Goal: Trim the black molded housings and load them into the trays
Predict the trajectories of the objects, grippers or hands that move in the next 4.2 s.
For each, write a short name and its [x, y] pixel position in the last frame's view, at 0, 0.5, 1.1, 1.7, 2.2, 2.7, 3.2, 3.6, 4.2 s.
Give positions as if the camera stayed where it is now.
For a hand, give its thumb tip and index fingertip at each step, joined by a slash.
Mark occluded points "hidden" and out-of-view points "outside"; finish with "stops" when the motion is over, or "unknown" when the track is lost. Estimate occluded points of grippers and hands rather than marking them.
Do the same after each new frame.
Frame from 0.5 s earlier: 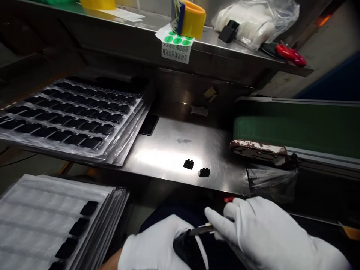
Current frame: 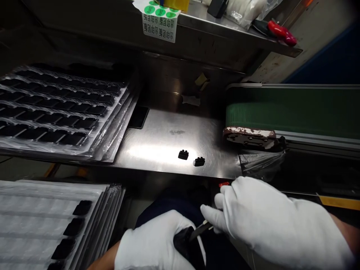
black molded housing: [186, 243] [168, 225] [174, 227] [178, 221] [198, 193] [346, 238] outside hidden hidden
slim metal trimming knife: [202, 228] [192, 229] [186, 231] [193, 217] [208, 148] stops
left hand: [193, 232]/[184, 245] outside/[190, 218] outside/[197, 227] [194, 251]/[193, 213] [206, 186]/[201, 196] outside outside outside [261, 225]/[258, 225]
right hand: [234, 209]/[221, 220] [201, 232]/[194, 203] [191, 236]/[195, 210] [204, 215]/[197, 213] [211, 179]/[204, 169] outside outside outside [280, 229]/[269, 214]

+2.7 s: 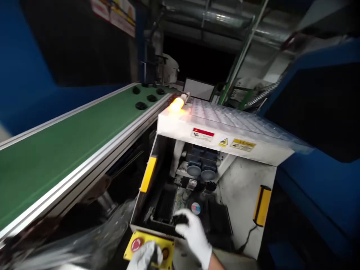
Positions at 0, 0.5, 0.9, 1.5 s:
black molded housing: [154, 256] [194, 176] hidden hidden
left hand: [167, 221]/[167, 226] [197, 176]/[196, 174] [195, 178]/[195, 180] outside
right hand: [177, 226]/[170, 216] [196, 176]/[194, 171] [181, 173]/[186, 177] outside

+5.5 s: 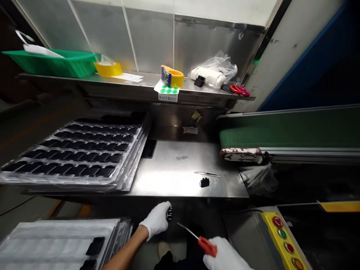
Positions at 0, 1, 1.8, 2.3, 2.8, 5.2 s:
black pronged housing: [169, 214] [167, 223] [168, 213] [185, 205] [202, 203] [183, 128]
orange air blow gun: hidden [201, 234] [205, 233] [220, 233] [251, 225] hidden
left hand: [175, 220]/[173, 215] [173, 227]/[170, 228] [168, 203]/[175, 207] [188, 199]/[189, 200] [212, 209]/[209, 205] [192, 122]/[187, 120]

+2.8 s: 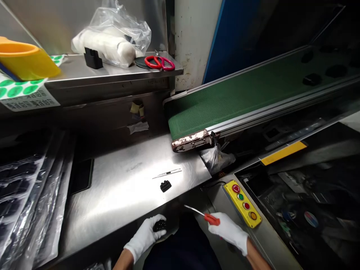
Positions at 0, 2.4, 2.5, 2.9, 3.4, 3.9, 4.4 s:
black pronged housing: [160, 225] [53, 157] [62, 157] [90, 161] [82, 186] [67, 177] [99, 179]
left hand: [170, 230]/[167, 224] [70, 154]/[63, 150] [72, 151]/[68, 150] [89, 161]/[92, 152] [54, 185]/[93, 179] unknown

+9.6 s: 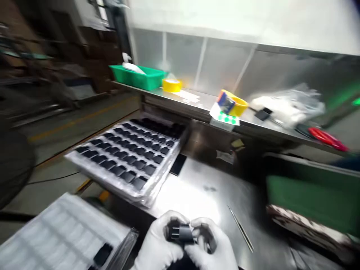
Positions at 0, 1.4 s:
black pronged housing: [182, 233] [237, 219]
left hand: [195, 253]/[192, 229] [256, 231]/[249, 213]

